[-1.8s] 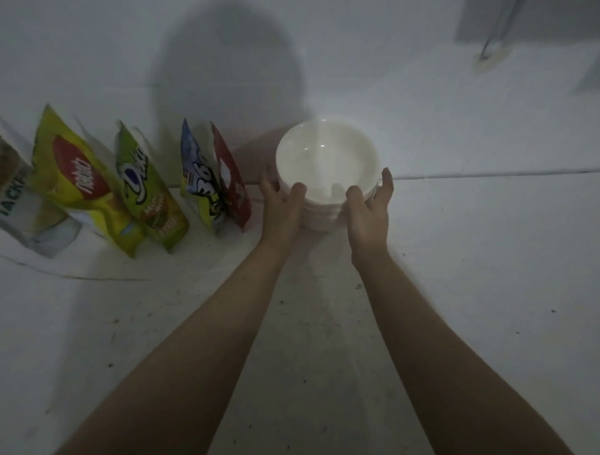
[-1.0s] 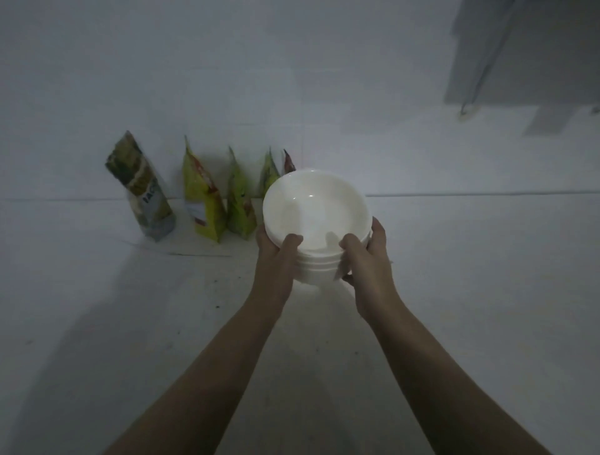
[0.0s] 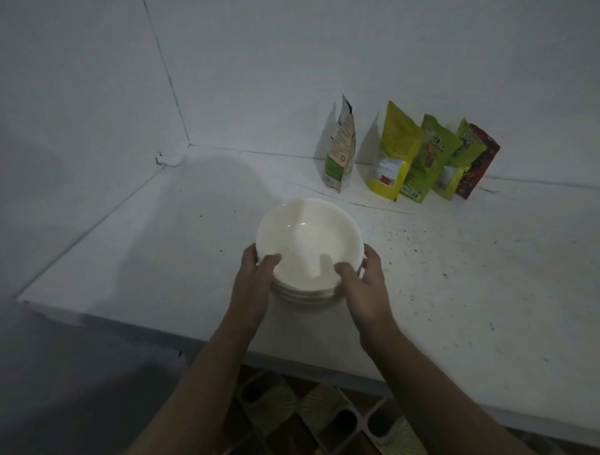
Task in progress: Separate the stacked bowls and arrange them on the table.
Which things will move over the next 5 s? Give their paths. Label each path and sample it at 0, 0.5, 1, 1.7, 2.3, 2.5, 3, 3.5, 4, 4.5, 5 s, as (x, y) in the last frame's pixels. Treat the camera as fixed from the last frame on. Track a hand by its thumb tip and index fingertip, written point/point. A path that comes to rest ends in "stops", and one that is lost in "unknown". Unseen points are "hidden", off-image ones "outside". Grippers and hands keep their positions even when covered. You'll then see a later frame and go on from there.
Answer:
small white bowl: (309, 243) (309, 236) (306, 233) (454, 233) outside (590, 243) (594, 234) stops
small white bowl: hidden hidden hidden hidden (495, 248) (501, 245) (519, 249) (517, 208) (493, 223) stops
small white bowl: hidden hidden hidden hidden hidden hidden hidden (460, 236) (459, 248) (443, 199) (380, 173)
large white bowl: (308, 286) (311, 256) stops
left hand: (280, 252)/(268, 239) (278, 237)/(268, 224) (272, 236)/(270, 221) (436, 216)/(419, 196) (476, 240)/(457, 235) (488, 241)/(467, 235) (509, 238)/(477, 233) (424, 231)/(407, 230) (422, 247)/(406, 242) (383, 189)/(374, 185) (259, 150)/(256, 156)
right hand: (338, 261)/(355, 239) (341, 241)/(337, 214) (344, 219)/(325, 187) (483, 257)/(497, 220) outside outside (571, 253)/(563, 236) (559, 229)/(556, 213) (529, 251)/(515, 251) (473, 214)/(472, 179) (407, 198)/(415, 186)

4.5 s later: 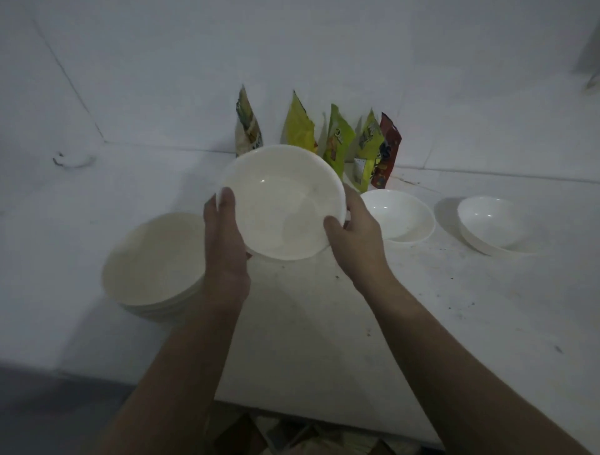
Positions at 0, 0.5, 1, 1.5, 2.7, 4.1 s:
small white bowl: (282, 202) (263, 176) (268, 206) (259, 207) stops
small white bowl: hidden (164, 162) (167, 202) stops
large white bowl: (171, 304) (171, 304) (171, 304) (171, 304) (212, 284) (169, 271)
large white bowl: (168, 295) (168, 295) (168, 295) (168, 295) (239, 290) (184, 218)
large white bowl: (161, 263) (161, 263) (161, 263) (161, 263) (239, 292) (193, 192)
left hand: (225, 191)/(228, 186) (118, 149)/(128, 155) (139, 201)/(144, 211) (125, 238)/(135, 231) (234, 224)/(247, 208) (138, 253)/(158, 227)
right hand: (332, 216)/(332, 176) (279, 198)/(289, 184) (273, 219)/(291, 222) (256, 238)/(249, 236) (253, 226)/(237, 238) (193, 210)/(205, 233)

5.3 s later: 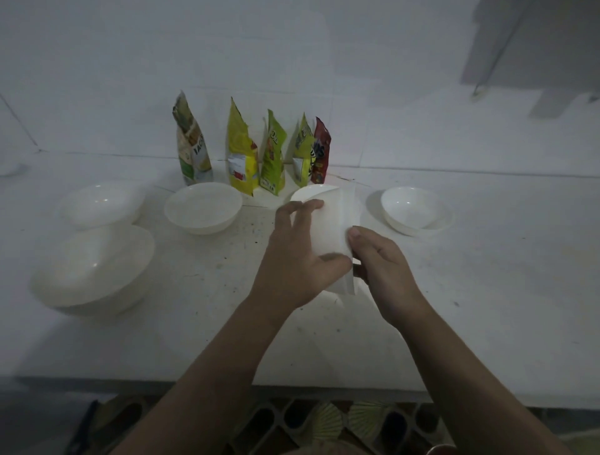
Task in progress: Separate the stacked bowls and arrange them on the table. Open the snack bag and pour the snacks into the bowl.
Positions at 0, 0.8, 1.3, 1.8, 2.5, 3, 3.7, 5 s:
large white bowl: (323, 239) (314, 245) (285, 258) (259, 255) stops
large white bowl: (351, 235) (350, 227) (386, 256) (389, 260) (414, 278) (414, 278) (414, 278) hidden
beige and green snack bag: (192, 141) (192, 141) (192, 141) (192, 141) (192, 141) (192, 138) (190, 123) outside
left hand: (345, 257)/(322, 202) (318, 245)/(295, 206) (241, 254)/(245, 246) (214, 247)/(219, 242) (167, 176)/(178, 174) (162, 142)/(165, 137) (152, 112)/(170, 121) outside
right hand: (354, 229)/(331, 242) (372, 239)/(358, 241) (370, 270)/(371, 279) (355, 273)/(353, 277) (221, 180)/(218, 172) (168, 147)/(193, 140) (160, 123)/(172, 114) outside

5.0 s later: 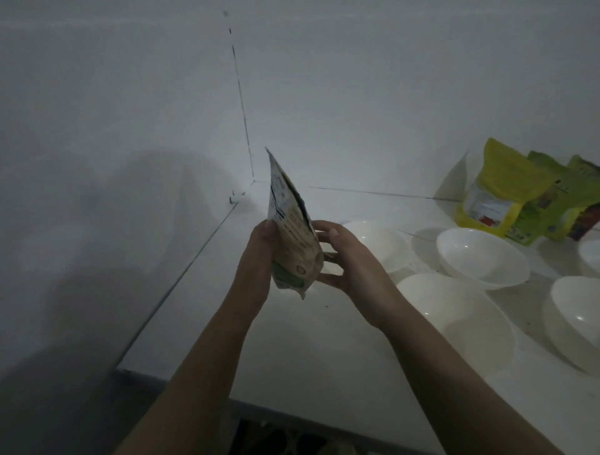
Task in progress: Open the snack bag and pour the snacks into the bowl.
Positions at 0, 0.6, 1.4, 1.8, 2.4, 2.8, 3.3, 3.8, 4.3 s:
beige and green snack bag: (293, 230) (290, 259) (284, 269) (295, 269) (301, 272) (295, 248) (331, 219) (352, 194) (341, 199)
left hand: (272, 222)/(294, 224) (278, 244)/(270, 229) (278, 247)/(282, 262) (255, 238)/(252, 253) (276, 257)/(255, 275) (260, 220)/(245, 251) (280, 220)/(296, 240) (320, 180)/(329, 193) (314, 178)/(297, 186)
right hand: (326, 227)/(308, 225) (298, 240)/(285, 236) (284, 254)/(292, 279) (338, 250)/(337, 270) (339, 248)/(340, 266) (334, 226)/(330, 246) (372, 193)/(361, 213) (406, 182)/(396, 197) (395, 174)/(389, 182)

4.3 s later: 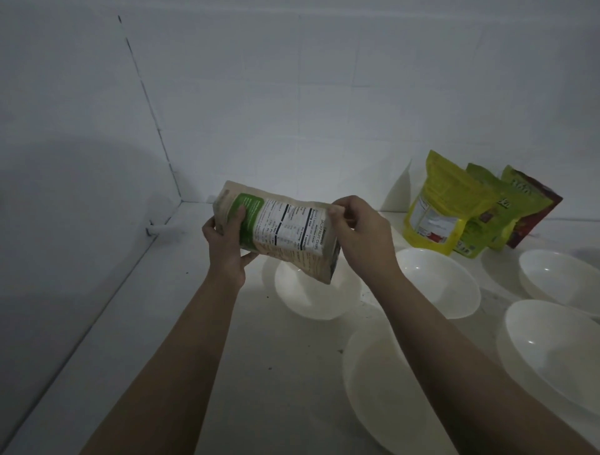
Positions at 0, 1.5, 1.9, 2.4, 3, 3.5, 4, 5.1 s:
beige and green snack bag: (278, 230) (261, 231) (253, 232) (248, 227) (240, 224) (312, 224) (398, 233) (412, 225)
left hand: (244, 208)/(225, 216) (227, 208)/(201, 203) (220, 210)/(194, 210) (215, 210)/(190, 210) (206, 209)/(184, 214) (278, 208)/(252, 211) (376, 211)/(327, 211) (403, 201)/(350, 186)
right hand: (337, 204)/(331, 212) (327, 228)/(327, 233) (319, 224)/(320, 230) (314, 221)/(313, 226) (307, 205)/(303, 211) (389, 204)/(383, 208) (467, 223)/(465, 229) (473, 237)/(473, 248)

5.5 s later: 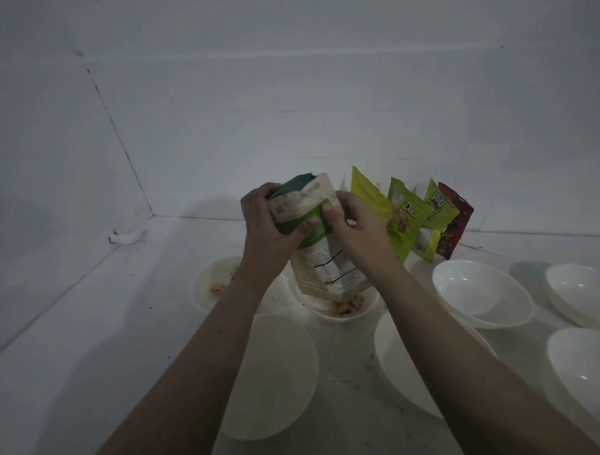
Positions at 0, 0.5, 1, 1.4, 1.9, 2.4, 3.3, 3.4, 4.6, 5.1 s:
beige and green snack bag: (319, 239) (339, 241) (343, 247) (342, 230) (329, 235) (304, 216) outside outside outside outside
left hand: (314, 216)/(279, 185) (314, 202)/(320, 199) (323, 205)/(319, 210) (324, 245)/(324, 234) (305, 228)/(308, 219) (280, 209)/(282, 206) outside outside outside outside
right hand: (326, 204)/(323, 200) (362, 203)/(356, 197) (368, 206)/(364, 203) (378, 191)/(374, 193) (357, 193)/(354, 192) (331, 264)/(337, 253) outside outside outside outside

